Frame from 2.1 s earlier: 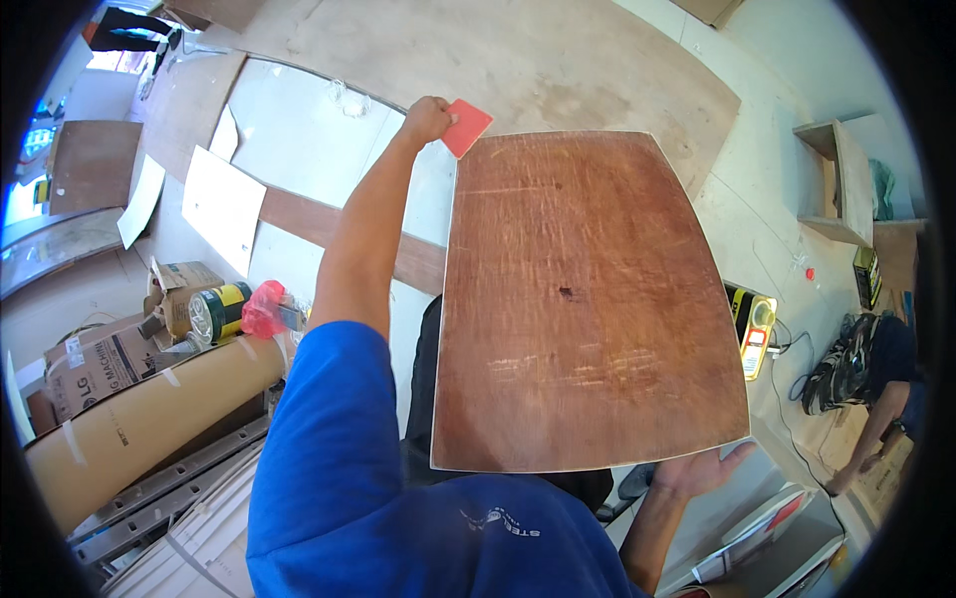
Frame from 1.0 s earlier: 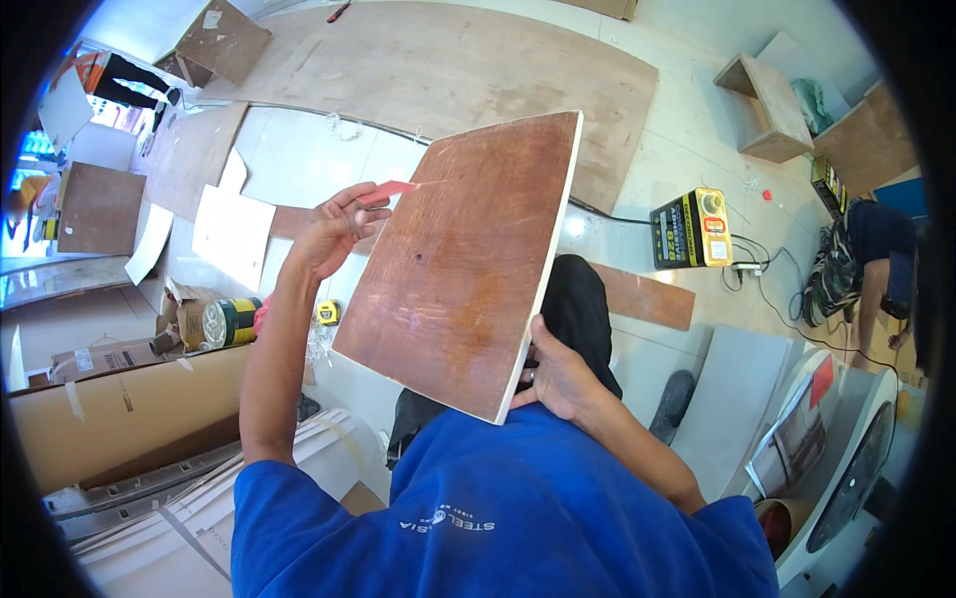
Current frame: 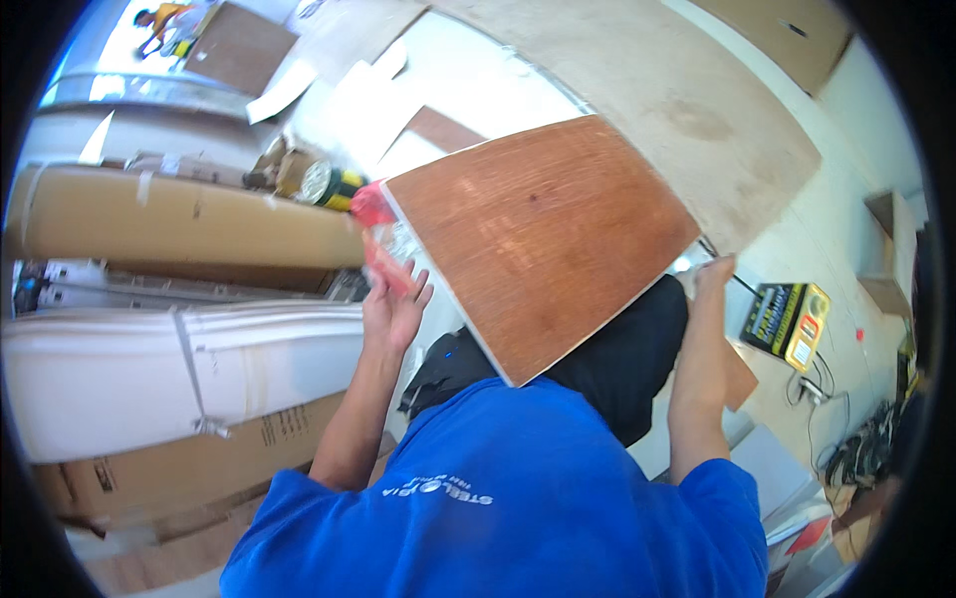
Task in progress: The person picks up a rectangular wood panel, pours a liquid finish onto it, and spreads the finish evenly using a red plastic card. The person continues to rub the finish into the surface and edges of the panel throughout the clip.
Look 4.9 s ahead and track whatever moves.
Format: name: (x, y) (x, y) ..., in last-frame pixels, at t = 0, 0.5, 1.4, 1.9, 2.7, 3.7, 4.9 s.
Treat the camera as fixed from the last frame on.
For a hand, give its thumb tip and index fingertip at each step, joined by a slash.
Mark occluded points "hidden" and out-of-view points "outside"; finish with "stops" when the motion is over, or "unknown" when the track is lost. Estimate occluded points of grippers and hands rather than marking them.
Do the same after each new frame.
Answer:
brown rectangular wood panel: (538, 236) (547, 223) (518, 208) (584, 154) (688, 219) (714, 204) (725, 176)
red plastic card: (387, 266) (402, 199) (353, 204) (415, 138) (601, 113) (689, 125) (748, 258)
left hand: (368, 264)/(394, 251) (377, 197)/(408, 187) (340, 198)/(356, 198) (409, 125)/(426, 126) (594, 95)/(597, 105) (689, 129)/(683, 128) (718, 268)/(735, 261)
right hand: (733, 248)/(715, 243) (711, 227)/(681, 226) (660, 163)/(616, 185) (729, 224)/(696, 221) (761, 345)/(742, 326) (749, 314)/(743, 293) (812, 299)/(781, 228)

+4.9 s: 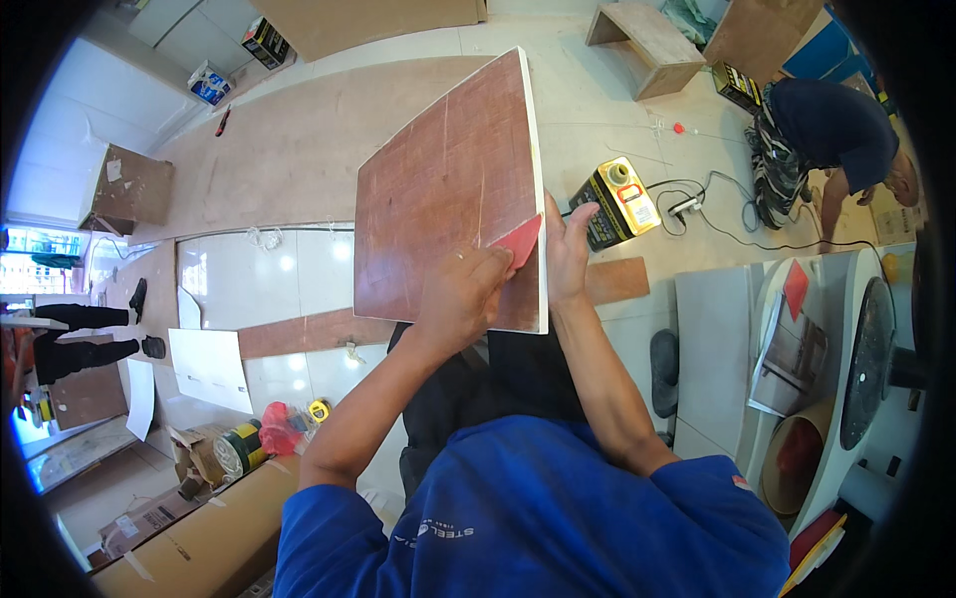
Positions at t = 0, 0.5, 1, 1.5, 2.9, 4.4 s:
brown rectangular wood panel: (448, 202) (448, 207) (448, 213) (443, 221) (421, 201) (397, 229)
red plastic card: (517, 244) (510, 308) (479, 182) (366, 254) (474, 273) (435, 351)
left hand: (504, 276)/(509, 259) (464, 312)/(470, 292) (472, 202)/(472, 190) (365, 248)/(361, 246) (471, 288)/(463, 285) (443, 378)/(432, 367)
right hand: (596, 202)/(527, 178) (607, 190)/(534, 164) (603, 189)/(541, 163) (602, 191)/(539, 168) (553, 173)/(487, 149) (509, 156)/(471, 141)

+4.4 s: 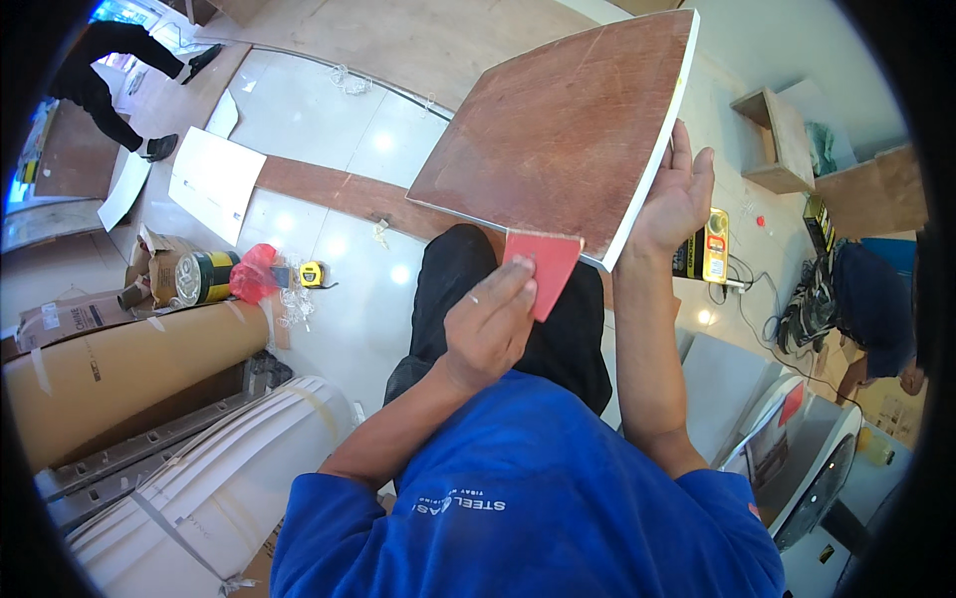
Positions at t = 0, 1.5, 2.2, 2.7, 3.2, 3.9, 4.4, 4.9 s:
brown rectangular wood panel: (560, 138) (561, 135) (576, 142) (580, 119) (609, 121) (618, 126) stops
red plastic card: (542, 269) (549, 222) (439, 169) (578, 162) (659, 33) (621, 29) (599, 33) (582, 36)
left hand: (528, 300)/(535, 282) (525, 236)/(527, 235) (436, 168)/(433, 170) (578, 184)/(569, 177) (650, 32)/(648, 26) (617, 20)/(605, 22) (695, 36)/(680, 34) (587, 30)/(575, 30)
right hand: (714, 154)/(668, 117) (714, 163)/(667, 120) (721, 182)/(677, 144) (702, 167)/(660, 120) (689, 166)/(650, 117) (712, 174)/(664, 125) (704, 137)/(670, 96) (719, 149)/(678, 103)

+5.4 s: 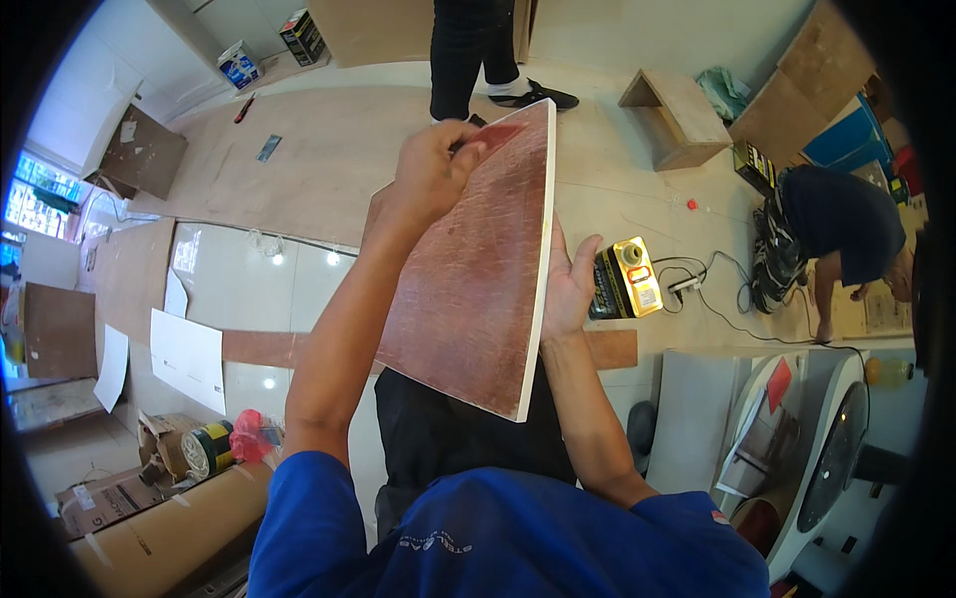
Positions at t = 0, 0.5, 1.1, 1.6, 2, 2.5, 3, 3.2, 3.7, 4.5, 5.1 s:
brown rectangular wood panel: (466, 269) (471, 235) (474, 210) (461, 246) (458, 253) (457, 259) (457, 268) (462, 255) (460, 257) (471, 263) (472, 269)
red plastic card: (494, 141) (471, 301) (466, 229) (429, 90) (527, 142) (516, 154) (493, 215) (423, 136) (518, 131) (472, 127) (508, 128)
left hand: (491, 155)/(493, 145) (435, 322)/(451, 306) (453, 286)/(460, 271) (416, 68)/(419, 69) (514, 118)/(520, 114) (531, 133)/(542, 126) (491, 186)/(507, 179) (423, 121)/(428, 122) (501, 151)/(504, 141) (475, 125)/(469, 127) (499, 135)/(499, 130)
right hand: (600, 235)/(534, 199) (595, 232)/(512, 189) (583, 227)/(486, 182) (583, 228)/(495, 187) (588, 230)/(500, 187) (590, 227)/(494, 182) (585, 227)/(497, 185) (587, 228)/(500, 186) (591, 234)/(519, 199) (608, 252)/(542, 218) (616, 260)/(556, 228)

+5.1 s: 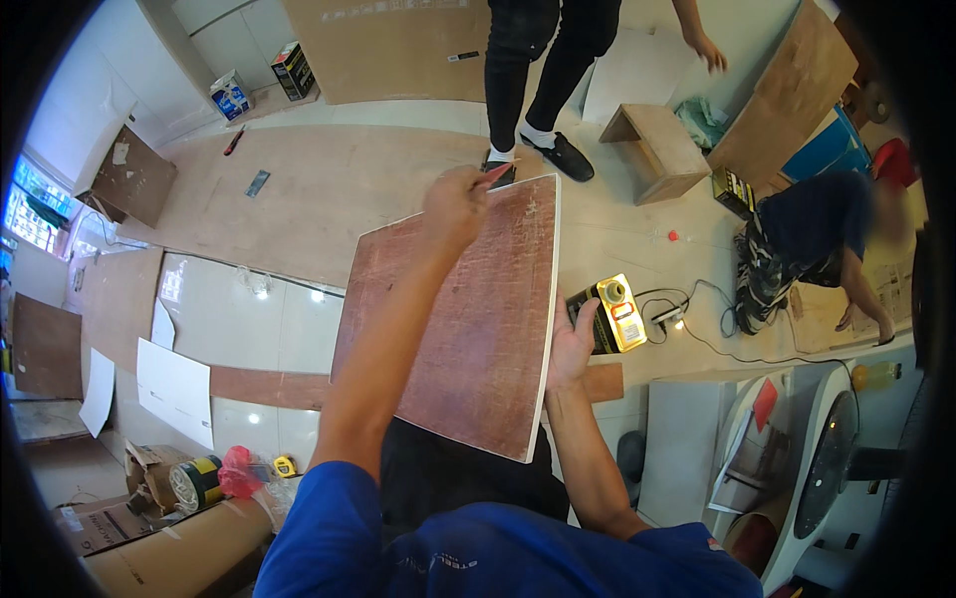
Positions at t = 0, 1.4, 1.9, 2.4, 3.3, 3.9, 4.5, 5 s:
brown rectangular wood panel: (460, 314) (474, 325) (466, 321) (464, 327) (461, 313) (463, 317) (463, 325) (462, 335)
red plastic card: (494, 175) (372, 382) (331, 350) (377, 353) (501, 179) (530, 260) (358, 337) (402, 379)
left hand: (486, 182)/(485, 177) (369, 396)/(368, 397) (331, 354)/(329, 354) (371, 360)/(369, 357) (488, 181)/(488, 180) (503, 256)/(514, 252) (355, 341)/(356, 340) (386, 380)/(385, 379)
right hand: (600, 300)/(541, 271) (621, 298)/(583, 292) (613, 294)/(570, 289) (609, 293)/(565, 284) (579, 289)/(528, 263) (582, 296)/(532, 269) (593, 290)/(545, 274) (595, 293)/(544, 277)

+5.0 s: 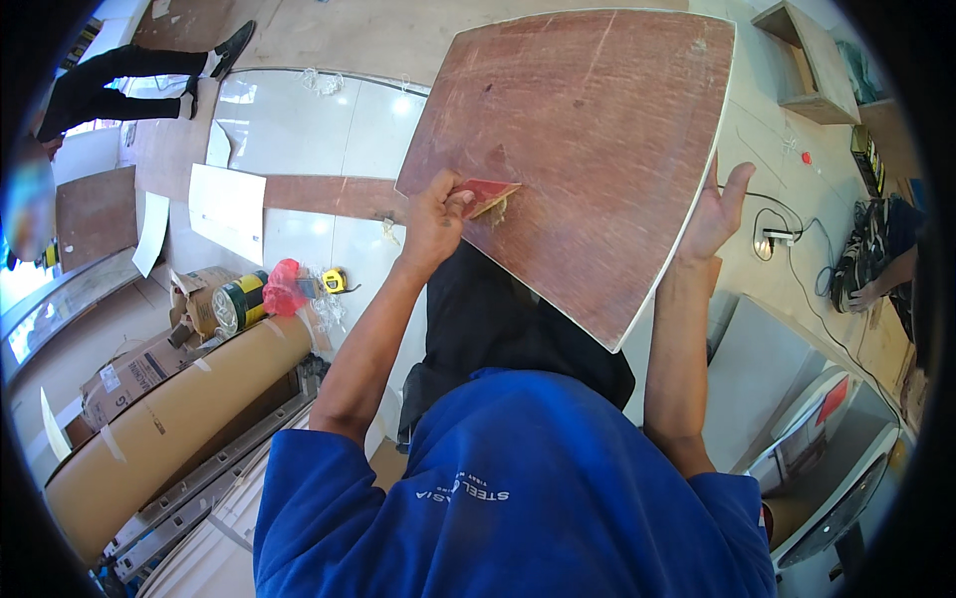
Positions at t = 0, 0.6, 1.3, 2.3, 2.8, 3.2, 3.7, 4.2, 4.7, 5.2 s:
brown rectangular wood panel: (575, 157) (581, 152) (584, 130) (578, 129) (578, 122) (579, 128) (572, 138) (558, 146) (547, 144) (547, 141)
red plastic card: (485, 196) (509, 166) (689, 8) (705, 41) (676, 4) (652, 18) (497, 150) (584, 344) (585, 368) (424, 201)
left hand: (466, 193)/(465, 192) (477, 132)/(484, 130) (667, 3)/outside (668, 41)/(679, 35) outside (630, 21)/(646, 19) (469, 156)/(471, 155) (529, 345)/(531, 341) (525, 382)/(526, 380) (410, 234)/(410, 227)
right hand: (754, 170)/(691, 124) (746, 150)/(679, 96) (735, 153)/(675, 95) (727, 153)/(674, 100) (740, 148)/(681, 89) (742, 159)/(680, 101) (743, 154)/(682, 102) (755, 132)/(684, 82) (748, 112)/(677, 65) (751, 108)/(684, 71)

